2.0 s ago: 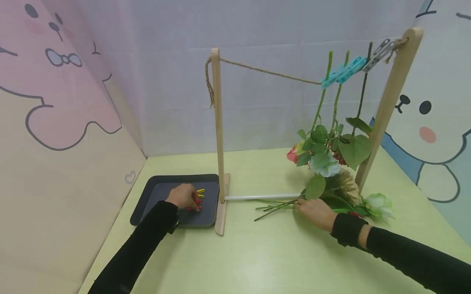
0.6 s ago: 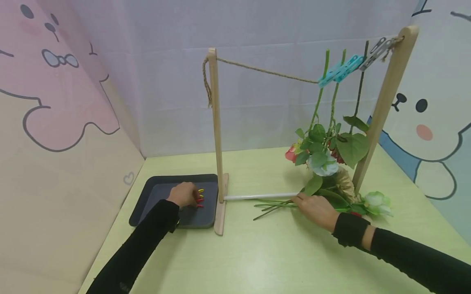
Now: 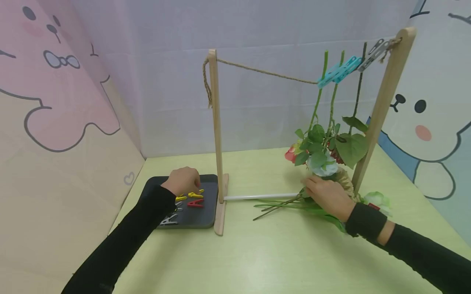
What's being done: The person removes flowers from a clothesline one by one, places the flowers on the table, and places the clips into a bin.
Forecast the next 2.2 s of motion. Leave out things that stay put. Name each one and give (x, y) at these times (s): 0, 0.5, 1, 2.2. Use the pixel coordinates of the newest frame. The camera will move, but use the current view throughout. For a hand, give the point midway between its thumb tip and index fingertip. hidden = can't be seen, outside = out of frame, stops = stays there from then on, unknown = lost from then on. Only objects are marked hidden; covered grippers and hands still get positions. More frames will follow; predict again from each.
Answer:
left hand: (199, 193) (228, 169) (312, 48) (340, 68)
right hand: (302, 188) (328, 147) (322, 115) (313, 109)

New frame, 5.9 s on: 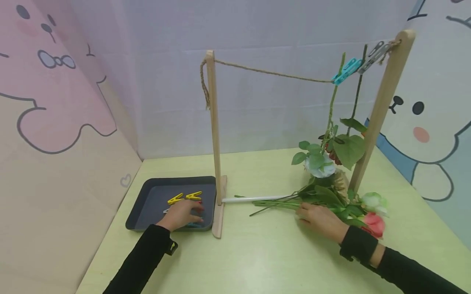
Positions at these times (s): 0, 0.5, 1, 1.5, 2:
pink-red rose with stem: (341, 219) (344, 227) (335, 239) stops
left hand: (203, 217) (201, 208) (212, 201) (261, 156) (347, 64)
right hand: (298, 219) (301, 219) (311, 213) (333, 166) (336, 111)

